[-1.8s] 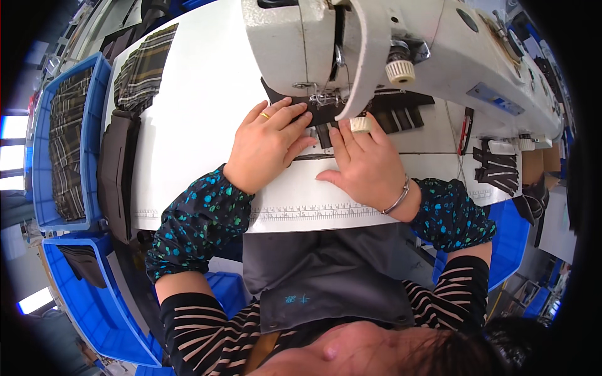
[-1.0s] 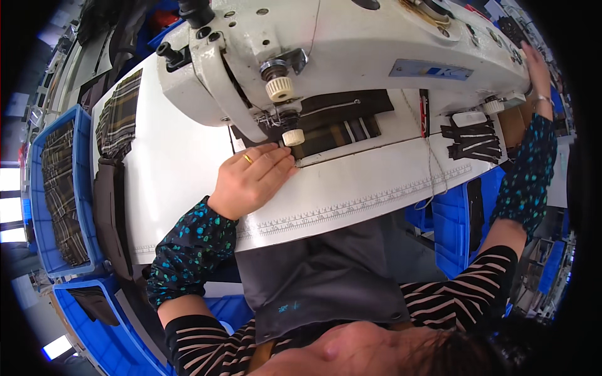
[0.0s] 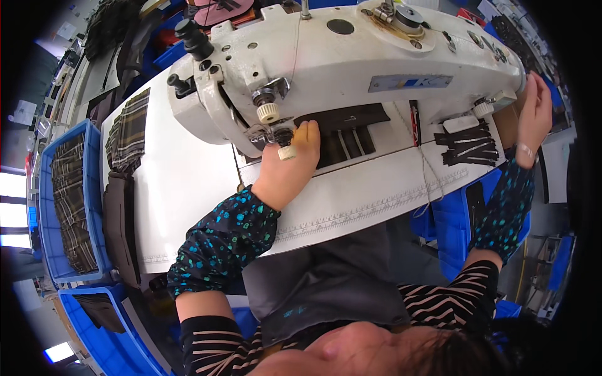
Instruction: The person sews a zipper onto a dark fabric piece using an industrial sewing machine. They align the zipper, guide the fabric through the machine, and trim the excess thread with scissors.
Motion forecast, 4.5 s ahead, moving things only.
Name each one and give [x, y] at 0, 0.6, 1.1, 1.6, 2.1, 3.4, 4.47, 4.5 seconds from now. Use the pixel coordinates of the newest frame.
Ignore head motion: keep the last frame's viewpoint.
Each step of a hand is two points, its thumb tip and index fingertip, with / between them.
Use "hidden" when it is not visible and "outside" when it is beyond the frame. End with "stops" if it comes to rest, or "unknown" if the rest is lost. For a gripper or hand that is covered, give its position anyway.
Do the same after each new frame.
dark fabric piece with zipper: [334, 132] [338, 132] [309, 135] [284, 142] [273, 140] [282, 142] [301, 136] [300, 137]
left hand: [290, 147]/[300, 122] [301, 159]/[310, 129] [264, 193]/[267, 181] [245, 145]/[254, 127] [249, 144]/[261, 127] [269, 169]/[272, 149] [280, 164]/[286, 140] [278, 164]/[285, 140]
right hand: [520, 78]/[519, 75] [321, 171]/[324, 157] [314, 148]/[307, 139] [321, 147]/[324, 143] [328, 140]/[300, 130] [311, 160]/[297, 137] [535, 86]/[535, 87] [534, 83]/[533, 84]

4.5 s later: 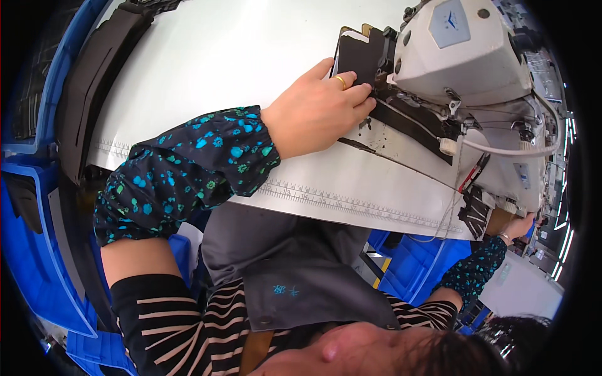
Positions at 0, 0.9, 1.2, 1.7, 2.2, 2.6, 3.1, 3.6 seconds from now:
dark fabric piece with zipper: [388, 108] [393, 102] [392, 103] [392, 104] [380, 111] [424, 126] stops
left hand: [344, 115]/[368, 98] [347, 114]/[369, 100] [347, 113]/[369, 100] [345, 115]/[367, 101] [341, 118]/[357, 102] [334, 114]/[351, 98] [334, 114]/[350, 99] [338, 111]/[344, 99]
right hand: [535, 212]/[532, 210] [540, 211]/[534, 205] [538, 211]/[534, 203] [534, 214]/[532, 200] [525, 219]/[525, 211] [365, 131]/[375, 112] [369, 124]/[373, 107] [361, 123]/[370, 101]

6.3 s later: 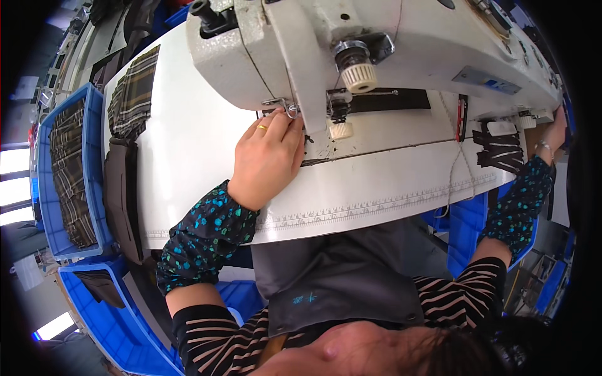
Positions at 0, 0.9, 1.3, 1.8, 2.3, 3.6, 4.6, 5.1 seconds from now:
dark fabric piece with zipper: [367, 102] [351, 182] [343, 187] [347, 187] [345, 185] [348, 151] stops
left hand: [297, 136]/[299, 118] [317, 186]/[322, 172] [311, 182]/[302, 135] [312, 181]/[303, 133] [313, 178]/[305, 129] [290, 205]/[288, 197] [319, 213]/[323, 200] [320, 221]/[323, 211]
right hand: [555, 106]/[557, 100] [330, 162]/[332, 139] [326, 179]/[327, 138] [331, 177]/[324, 136] [331, 172]/[324, 132] [336, 235]/[330, 207] [361, 218]/[348, 200] [360, 226]/[345, 206]

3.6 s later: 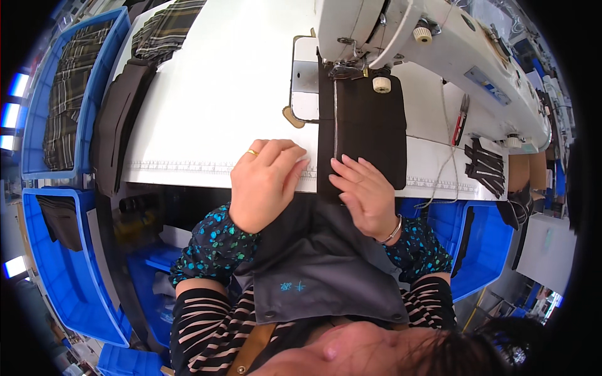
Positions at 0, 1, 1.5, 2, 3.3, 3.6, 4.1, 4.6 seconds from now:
dark fabric piece with zipper: [362, 127] [365, 122] [363, 122] [379, 130] [363, 129] [360, 127] [345, 135] [344, 125]
left hand: [299, 161]/[301, 152] [324, 176]/[333, 162] [321, 186]/[328, 175] [332, 187]/[330, 179] [303, 172]/[314, 155] [317, 175]/[326, 128] [318, 150]/[323, 105] [322, 134]/[324, 91]
right hand: [333, 204]/[333, 175] [364, 188]/[353, 171] [361, 195]/[349, 176] [397, 190]/[389, 177] [333, 200]/[328, 172] [338, 200]/[335, 163] [333, 163]/[335, 110] [333, 144]/[343, 105]

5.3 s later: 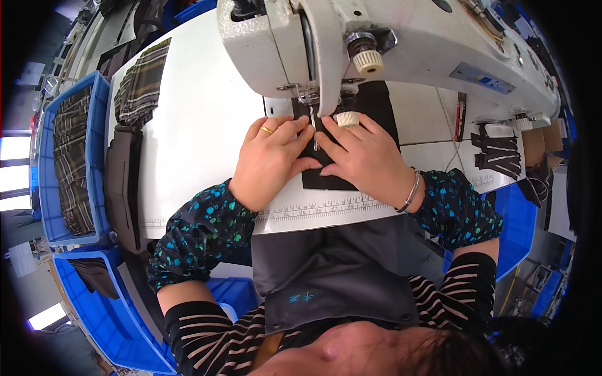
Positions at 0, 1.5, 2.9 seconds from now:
dark fabric piece with zipper: [334, 136] [329, 130] [319, 123]
left hand: [311, 165]/[309, 128] [315, 148]/[309, 119] [311, 138]/[306, 113]
right hand: [326, 173]/[323, 136] [331, 150]/[323, 120] [325, 142]/[319, 113]

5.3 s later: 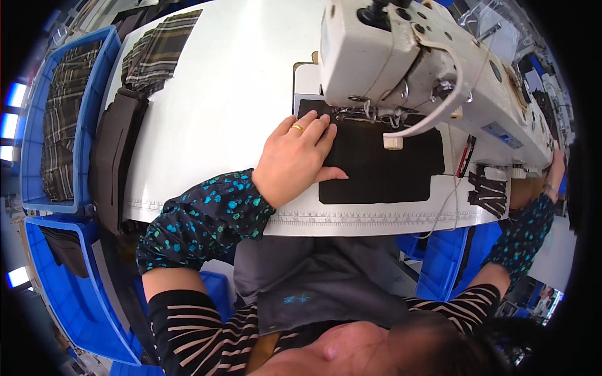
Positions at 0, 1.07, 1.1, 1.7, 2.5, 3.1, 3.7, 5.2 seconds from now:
dark fabric piece with zipper: [372, 160] [379, 156] [379, 155] [377, 157] [376, 155] [353, 164] [357, 166] [378, 159]
left hand: [337, 173]/[330, 126] [348, 175]/[341, 129] [348, 175]/[341, 129] [348, 174]/[340, 128] [335, 169]/[329, 123] [331, 170]/[326, 126] [334, 168]/[327, 123] [325, 161]/[323, 119]
right hand: [556, 144]/[551, 138] [565, 164]/[561, 162] [561, 164]/[557, 160] [545, 173]/[545, 166] [509, 176]/[507, 164] [349, 148]/[351, 129] [350, 148]/[354, 128] [384, 106]/[390, 93]

